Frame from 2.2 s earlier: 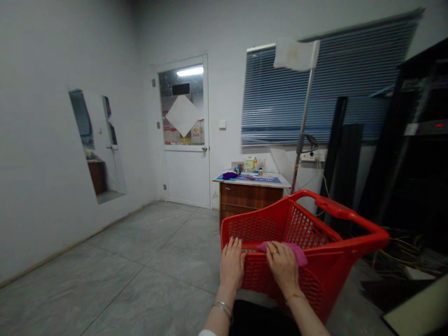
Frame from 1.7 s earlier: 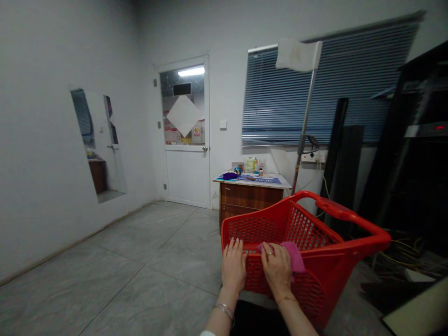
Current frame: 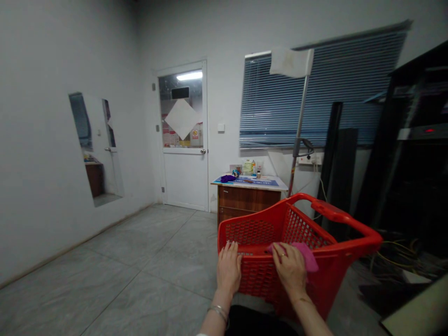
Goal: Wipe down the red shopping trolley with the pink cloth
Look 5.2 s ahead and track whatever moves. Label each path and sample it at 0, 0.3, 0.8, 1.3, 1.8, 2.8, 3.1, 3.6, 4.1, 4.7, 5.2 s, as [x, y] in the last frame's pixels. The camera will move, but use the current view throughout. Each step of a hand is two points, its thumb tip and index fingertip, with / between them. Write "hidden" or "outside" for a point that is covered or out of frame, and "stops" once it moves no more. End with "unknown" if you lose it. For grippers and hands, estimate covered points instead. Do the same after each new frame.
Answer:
pink cloth: [300, 254] [276, 256] [319, 253] [292, 254] [285, 257] [273, 258] [305, 255] [288, 257] [318, 253] [274, 256] [317, 254]
right hand: [276, 251]/[275, 245] [255, 253]/[253, 248] [292, 247]/[292, 244] [273, 251]/[270, 246] [264, 253]/[262, 249] [252, 255]/[250, 249] [284, 252]/[281, 247] [267, 254]/[264, 248] [291, 251]/[289, 244] [255, 256]/[252, 248] [291, 250]/[288, 244]

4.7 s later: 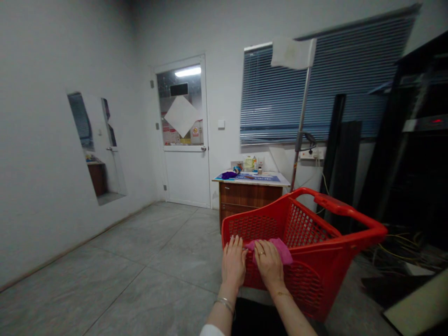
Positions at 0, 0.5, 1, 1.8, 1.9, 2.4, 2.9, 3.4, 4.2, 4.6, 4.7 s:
pink cloth: [277, 250] [319, 247] [300, 248] [286, 247] [305, 246] [285, 249] [321, 245] [282, 251] [283, 250] [317, 245] [330, 243]
right hand: [258, 250]/[254, 243] [293, 244]/[290, 238] [280, 246]/[277, 240] [268, 246]/[264, 241] [285, 243]/[282, 239] [263, 246]/[262, 240] [296, 241]/[295, 237] [257, 247]/[257, 242] [261, 248]/[260, 242] [290, 240]/[290, 238] [303, 238]/[303, 235]

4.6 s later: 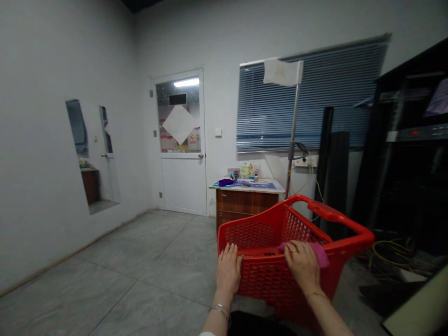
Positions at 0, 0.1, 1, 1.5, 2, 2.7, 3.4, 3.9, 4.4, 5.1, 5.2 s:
pink cloth: [312, 252] [324, 250] [324, 250] [280, 255] [301, 254] [320, 249] [293, 251] [276, 254] [304, 251] [279, 254] [300, 251]
right hand: [286, 248]/[286, 246] [298, 245]/[299, 243] [298, 244]/[299, 242] [261, 253]/[258, 249] [276, 249]/[276, 247] [294, 245]/[295, 242] [273, 250]/[271, 245] [256, 253]/[253, 248] [280, 246]/[280, 243] [262, 251]/[259, 247] [279, 247]/[278, 244]

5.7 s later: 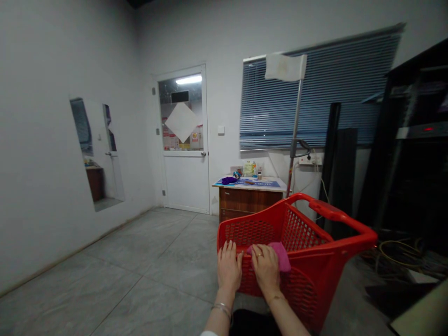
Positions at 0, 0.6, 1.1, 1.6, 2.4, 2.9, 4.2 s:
pink cloth: [276, 255] [320, 249] [273, 255] [314, 251] [323, 249] [278, 254] [336, 244]
right hand: [257, 251]/[255, 246] [296, 245]/[295, 238] [253, 252]/[250, 248] [287, 244]/[287, 244] [297, 242]/[298, 240] [259, 250]/[257, 248] [312, 238]/[313, 236]

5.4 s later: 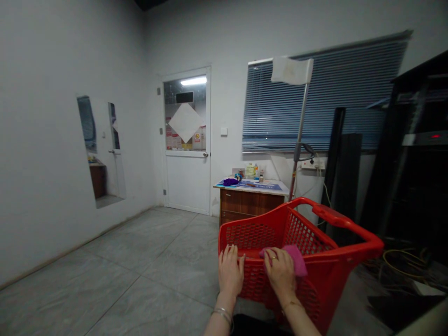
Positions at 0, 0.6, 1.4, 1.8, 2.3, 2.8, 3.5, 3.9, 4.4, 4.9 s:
red shopping trolley: [295, 261] [294, 261] [290, 261] [291, 261] [281, 260] [265, 260] stops
pink cloth: [291, 259] [337, 252] [328, 252] [306, 255] [334, 248] [316, 248] [303, 251] [338, 248] [301, 251] [320, 253]
left hand: [241, 257]/[238, 246] [241, 256]/[240, 248] [263, 250]/[261, 244] [264, 252]/[261, 246] [251, 252]/[252, 245] [235, 252]/[238, 246] [258, 249]/[261, 244] stops
right hand: [268, 254]/[268, 251] [309, 249]/[309, 247] [304, 251]/[303, 246] [283, 255]/[282, 251] [312, 247]/[310, 243] [293, 247]/[293, 244] [275, 245]/[277, 247] [312, 236]/[313, 237] [279, 247]/[278, 245] [287, 245]/[289, 243]

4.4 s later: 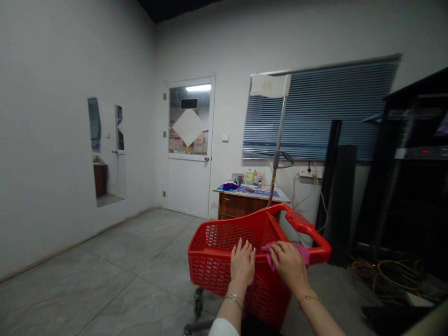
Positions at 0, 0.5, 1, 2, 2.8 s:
red shopping trolley: [253, 261] [256, 263] [255, 263] [268, 267] [275, 261]
pink cloth: [292, 254] [309, 256] [328, 255] [332, 257] [308, 259]
left hand: [253, 250]/[255, 245] [256, 251]/[258, 246] [256, 251]/[257, 246] [272, 269]/[267, 256] [272, 267]/[269, 255]
right hand: [272, 249]/[271, 248] [280, 248]/[282, 246] [304, 246]/[306, 242] [301, 248]/[303, 247] [287, 256]/[285, 251]

